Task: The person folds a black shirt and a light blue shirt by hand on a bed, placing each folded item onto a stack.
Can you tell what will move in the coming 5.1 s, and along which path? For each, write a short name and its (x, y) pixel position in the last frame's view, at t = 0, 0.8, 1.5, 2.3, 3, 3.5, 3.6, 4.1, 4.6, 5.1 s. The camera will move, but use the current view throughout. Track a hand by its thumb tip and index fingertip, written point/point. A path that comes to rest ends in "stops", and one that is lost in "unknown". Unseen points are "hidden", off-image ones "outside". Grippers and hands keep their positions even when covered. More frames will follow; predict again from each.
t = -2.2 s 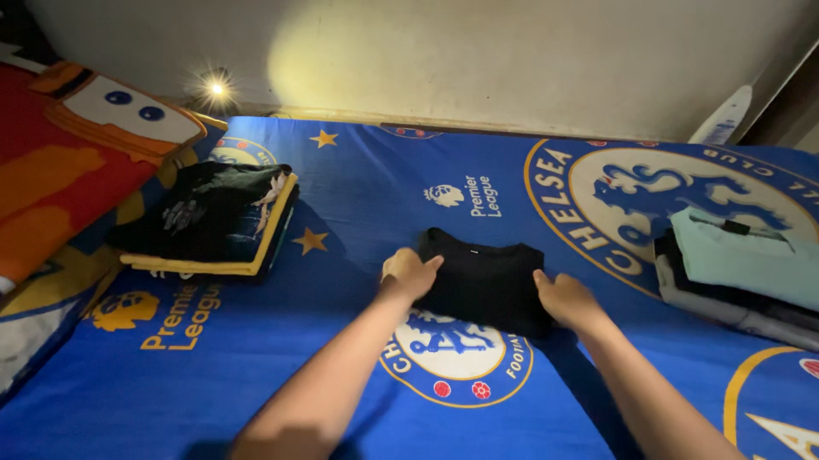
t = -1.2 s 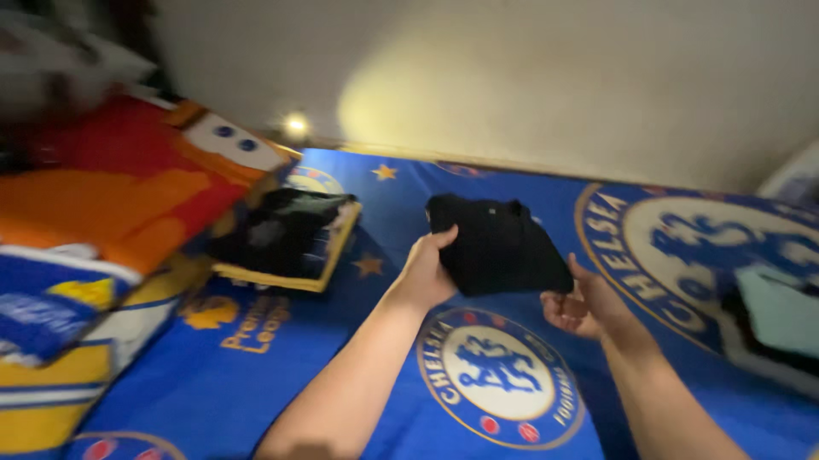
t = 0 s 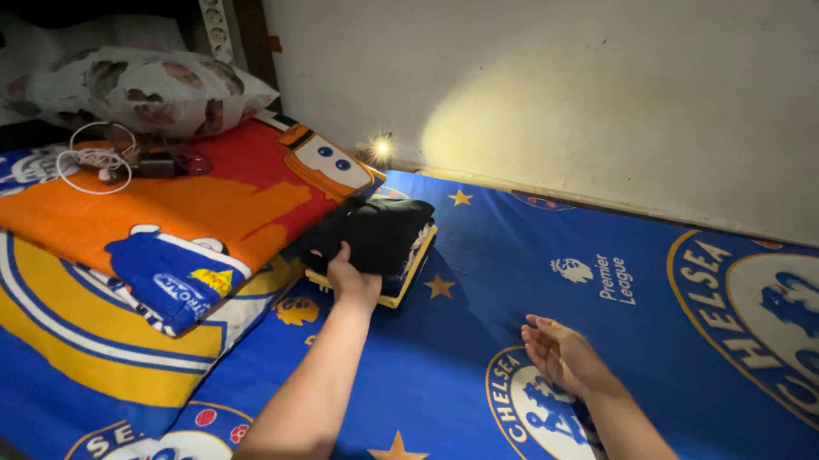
left hand: (346, 239)/(354, 222) (369, 238)/(361, 229) (428, 223)/(420, 210) (415, 267)/(423, 219) (446, 245)/(436, 224) (480, 259)/(474, 237) (525, 296)/(523, 272) (673, 383)/(653, 342) stops
right hand: (541, 319)/(527, 319) (475, 299)/(465, 290) (474, 298)/(467, 295) (476, 297)/(466, 290) (475, 293)/(468, 289) (496, 302)/(485, 296) (523, 315)/(515, 307) (746, 409)/(737, 397) outside outside

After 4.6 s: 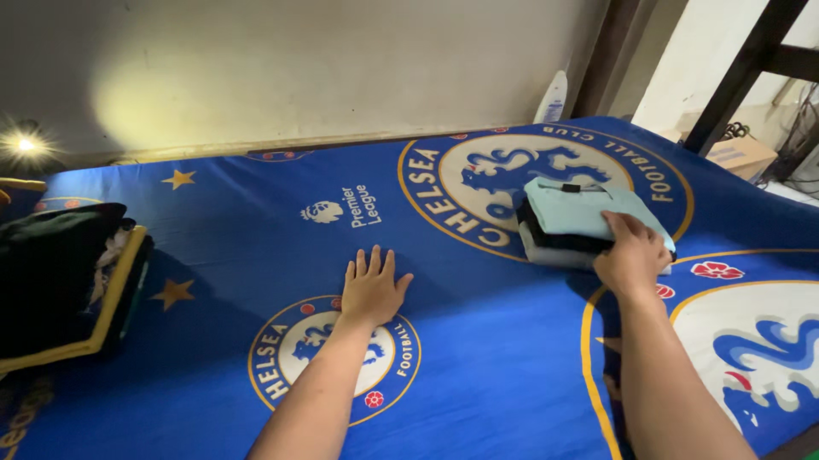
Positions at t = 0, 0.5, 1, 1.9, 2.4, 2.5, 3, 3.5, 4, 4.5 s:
light blue T-shirt: (591, 212) (583, 204) (406, 258) (354, 246) (316, 256) (314, 251) (327, 283) (273, 335) (306, 311) (321, 276)
left hand: (408, 275)/(388, 250) (406, 275)/(386, 251) (370, 257)/(366, 266) (293, 211)/(284, 190) (242, 220)/(225, 185) (221, 216)/(221, 180) (248, 227)/(223, 196) (279, 235)/(292, 209) (261, 231)/(254, 203) (205, 237)/(193, 206)
right hand: (605, 256)/(604, 215) (607, 231)/(607, 211) (409, 305)/(411, 284) (407, 211)/(416, 214) (395, 205)/(399, 192) (397, 202)/(403, 190) (417, 180)/(419, 169) (337, 259)/(310, 188) (370, 220)/(372, 210) (434, 159)/(432, 163)

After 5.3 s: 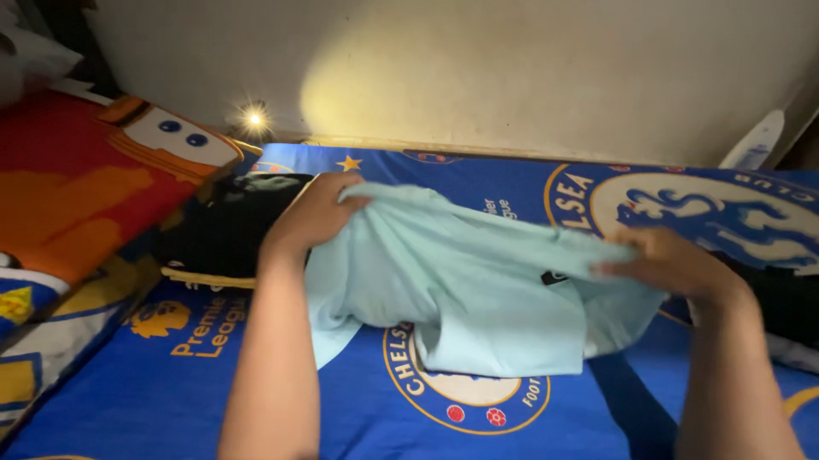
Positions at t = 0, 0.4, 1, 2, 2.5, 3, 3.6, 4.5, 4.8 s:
light blue T-shirt: (480, 281) (491, 277) (483, 275) (481, 254) (476, 258) (461, 246) (469, 255) (475, 234) (488, 259)
left hand: (370, 206)/(365, 197) (367, 255)/(383, 209) (395, 267)/(372, 269) (326, 170)/(322, 178) (346, 184)/(312, 141) (328, 188)/(300, 158) (315, 195)/(299, 175) (312, 159)/(309, 143) (373, 172)/(364, 139)
right hand: (598, 253)/(611, 233) (664, 270)/(661, 267) (590, 312)/(606, 322) (644, 232)/(653, 197) (620, 224)/(631, 193) (633, 222)/(642, 195) (646, 219)/(652, 195) (707, 194)/(728, 165) (642, 199)/(649, 176)

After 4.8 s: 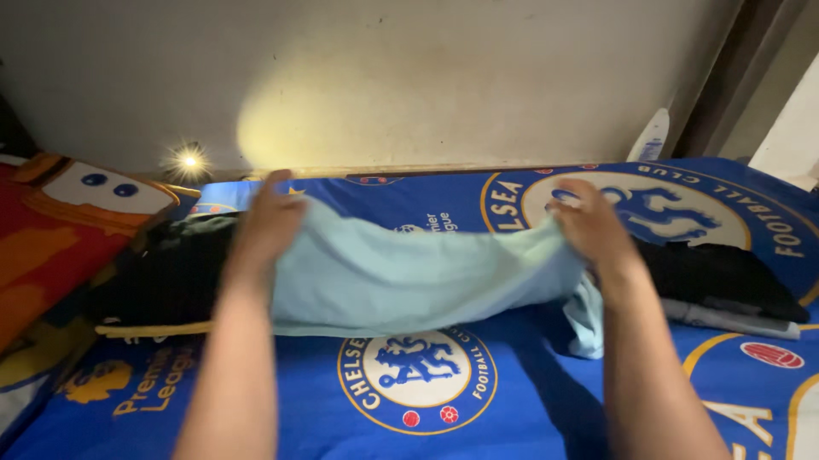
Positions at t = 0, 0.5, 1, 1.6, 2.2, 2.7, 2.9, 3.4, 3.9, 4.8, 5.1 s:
light blue T-shirt: (422, 275) (447, 318) (401, 297) (440, 246) (419, 249) (429, 234) (428, 210) (430, 195) (428, 193) (423, 214) (442, 211)
left hand: (303, 205)/(291, 173) (431, 246)/(459, 200) (478, 233)/(497, 261) (280, 155)/(286, 161) (251, 118)/(242, 128) (245, 116)/(224, 126) (233, 93)/(212, 97) (202, 66)/(176, 59) (226, 77)/(177, 37) (212, 103)/(210, 84) (241, 119)/(229, 104)
right hand: (548, 204)/(553, 183) (435, 254)/(433, 260) (465, 190)/(459, 205) (616, 121)/(607, 139) (633, 115)/(647, 103) (628, 117)/(627, 110) (636, 108)/(639, 93) (668, 75)/(667, 64) (657, 88)/(666, 58) (638, 106)/(633, 98) (650, 107)/(641, 100)

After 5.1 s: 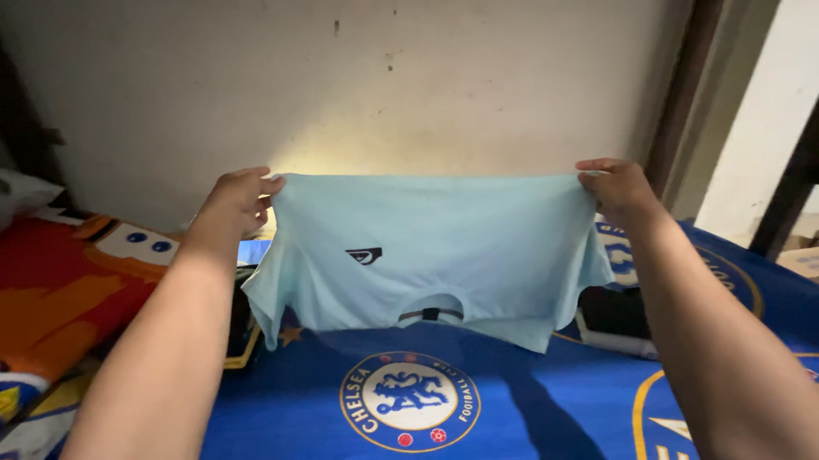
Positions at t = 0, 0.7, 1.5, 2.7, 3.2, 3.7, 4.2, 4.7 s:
light blue T-shirt: (429, 252) (426, 248) (434, 260) (419, 237) (420, 266) (413, 213) (411, 305) (417, 314)
left hand: (281, 184)/(272, 174) (284, 178)/(286, 170) (271, 166)/(264, 165) (262, 160)/(270, 146) (264, 170)/(264, 160) (285, 179)/(278, 173) (283, 356)/(286, 350) (298, 347)/(285, 343)
right hand: (579, 175)/(575, 170) (588, 172)/(584, 172) (622, 158)/(610, 172) (583, 175)/(581, 169) (587, 179)/(587, 179) (544, 169)/(547, 170) (541, 349)/(540, 346) (542, 334)/(545, 338)

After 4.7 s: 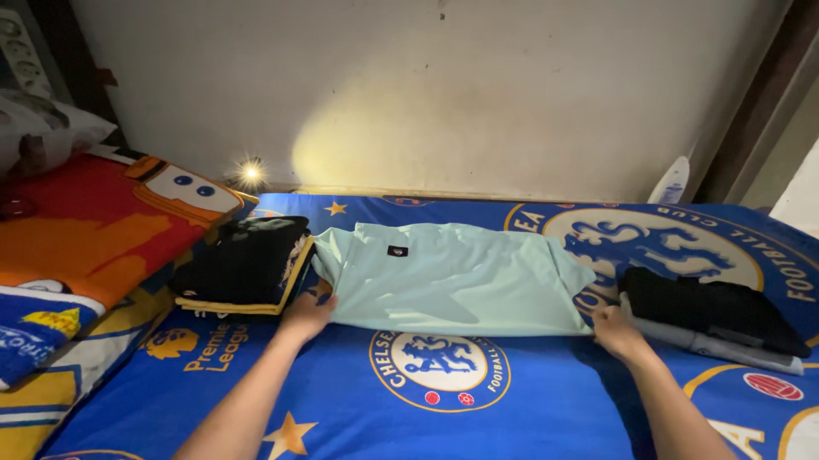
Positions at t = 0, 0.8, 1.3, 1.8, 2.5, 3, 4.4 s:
left hand: (334, 304)/(321, 299) (379, 342)/(370, 291) (360, 323)/(341, 307) (338, 328)/(315, 299) (402, 266)/(388, 259) (397, 242)/(383, 223) (342, 332)/(323, 312)
right hand: (585, 310)/(587, 314) (565, 328)/(573, 293) (581, 324)/(595, 326) (595, 340)/(608, 328) (519, 278)/(529, 263) (503, 252)/(513, 232) (403, 280)/(408, 256)

